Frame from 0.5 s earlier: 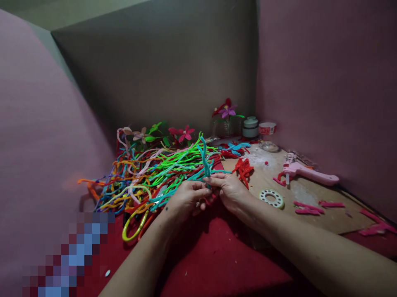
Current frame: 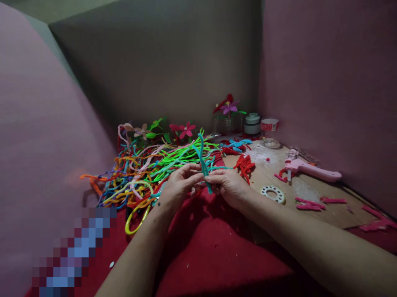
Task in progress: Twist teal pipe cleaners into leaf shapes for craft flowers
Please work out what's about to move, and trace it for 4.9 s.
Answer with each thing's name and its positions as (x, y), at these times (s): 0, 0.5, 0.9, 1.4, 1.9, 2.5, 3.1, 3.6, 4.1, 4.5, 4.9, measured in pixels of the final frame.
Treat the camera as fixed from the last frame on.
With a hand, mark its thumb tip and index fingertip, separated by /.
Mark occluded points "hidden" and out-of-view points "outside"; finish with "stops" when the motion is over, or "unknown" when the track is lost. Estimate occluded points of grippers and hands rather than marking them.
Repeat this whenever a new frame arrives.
teal pipe cleaner piece: (205, 171) (208, 175) (205, 173) (200, 181) (196, 188) (200, 180) (201, 179) (202, 189) (201, 188) (204, 191) (205, 190)
left hand: (205, 176)/(202, 173) (202, 183)/(206, 184) (199, 188)/(199, 195) (201, 181)/(196, 186) (200, 187)/(199, 191) (201, 181)/(198, 184) (199, 182)/(197, 188) (200, 185)/(198, 190) (203, 183)/(198, 188) (201, 181)/(198, 183) (202, 179)/(198, 182)
right hand: (205, 180)/(209, 182) (204, 190)/(212, 190) (204, 192)/(207, 194) (206, 183)/(206, 189) (201, 190)/(204, 192) (204, 183)/(204, 186) (208, 176)/(204, 177) (200, 192)/(206, 198) (201, 191)/(206, 196) (201, 193)/(201, 195) (201, 195)/(205, 195)

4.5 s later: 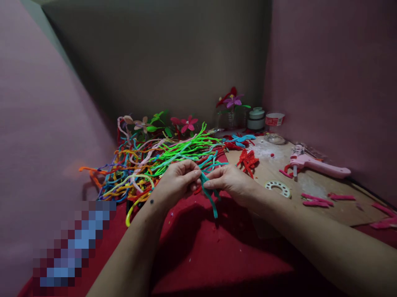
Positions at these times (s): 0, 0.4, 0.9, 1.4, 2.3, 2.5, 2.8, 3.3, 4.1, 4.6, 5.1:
teal pipe cleaner piece: (207, 185) (208, 184) (204, 186) (203, 180) (203, 179) (203, 179) (203, 177) (204, 178) (204, 181) (210, 188) (204, 180)
left hand: (204, 174)/(200, 176) (205, 172)/(201, 175) (202, 178)/(199, 182) (203, 181)/(198, 184) (202, 184)/(202, 184) (202, 185)/(204, 183) (203, 185)/(204, 184) (202, 188)/(203, 187) (204, 175)/(199, 178) (206, 172)/(202, 177) (204, 171)/(197, 182)
right hand: (203, 187)/(203, 188) (204, 188)/(208, 189) (207, 187)/(208, 188) (208, 188)/(206, 194) (208, 184)/(210, 194) (206, 183)/(209, 194) (207, 182)/(208, 194) (209, 182)/(209, 189) (205, 183)/(206, 193) (205, 179)/(203, 187) (204, 186)/(207, 195)

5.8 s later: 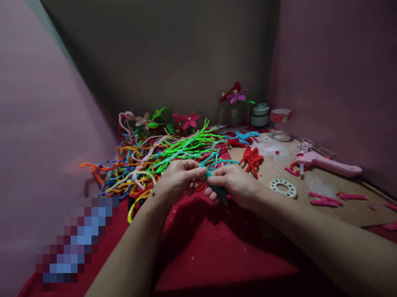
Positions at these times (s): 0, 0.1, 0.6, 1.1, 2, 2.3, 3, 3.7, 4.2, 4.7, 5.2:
teal pipe cleaner piece: (211, 181) (213, 183) (211, 183) (212, 185) (222, 162) (223, 163) (223, 160) (218, 161) (215, 166) (212, 170) (213, 169)
left hand: (208, 170)/(202, 177) (209, 171)/(202, 178) (207, 167)/(200, 177) (211, 166)/(206, 176) (221, 180)/(216, 178) (225, 187)/(218, 189) (217, 178)/(228, 174) (218, 170)/(216, 168) (211, 171)/(214, 173) (206, 177)/(206, 182) (212, 175)/(206, 163)
right hand: (207, 182)/(208, 186) (208, 182)/(208, 187) (206, 184)/(210, 189) (208, 180)/(215, 184) (219, 159)/(222, 162) unknown

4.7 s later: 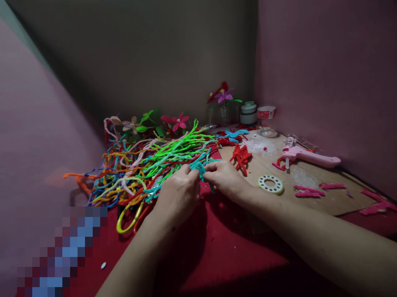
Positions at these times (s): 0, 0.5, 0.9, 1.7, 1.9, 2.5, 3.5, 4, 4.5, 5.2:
teal pipe cleaner piece: (200, 171) (201, 170) (200, 170) (204, 169) (204, 170) (208, 171) (195, 164) (193, 168) (194, 169) (199, 169)
left hand: (195, 179)/(195, 184) (200, 177)/(194, 165) (206, 180)/(202, 170) (211, 182)/(207, 168) (208, 174)/(205, 176) (208, 180)/(206, 183) (196, 171)/(194, 170) (198, 174)/(196, 171) (200, 174)/(193, 172) (205, 175)/(208, 173)
right hand: (206, 177)/(203, 181) (205, 178)/(205, 180) (198, 175)/(202, 182) (202, 164)/(206, 166) (202, 163)/(206, 168) (204, 160)/(209, 165) (202, 162)/(206, 161) (200, 164)/(204, 164) (199, 174)/(198, 177) (198, 169)/(197, 166)

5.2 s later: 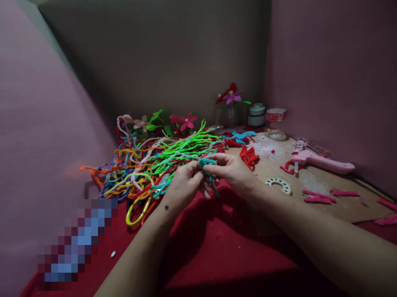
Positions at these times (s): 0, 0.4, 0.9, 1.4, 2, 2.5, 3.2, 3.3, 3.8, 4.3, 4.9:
left hand: (212, 174)/(215, 172) (207, 177)/(209, 180) (202, 180)/(205, 185) (204, 172)/(206, 171) (202, 175)/(205, 180) (207, 171)/(202, 172) (207, 171)/(200, 173) (206, 171)/(199, 173) (207, 172)/(201, 177) stops
right hand: (206, 168)/(204, 165) (208, 163)/(209, 164) (210, 162)/(213, 165) (208, 163)/(211, 168) (207, 172)/(211, 175) (204, 174)/(208, 178) (206, 173)/(210, 176) (206, 173)/(210, 175) (209, 175)/(214, 177) stops

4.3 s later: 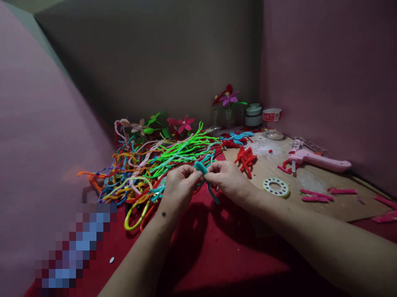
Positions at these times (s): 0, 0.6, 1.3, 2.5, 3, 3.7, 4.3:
left hand: (203, 173)/(199, 180) (204, 171)/(200, 178) (204, 171)/(201, 176) (205, 174)/(203, 178) (203, 175)/(199, 181) (206, 173)/(202, 179) (203, 171)/(202, 171)

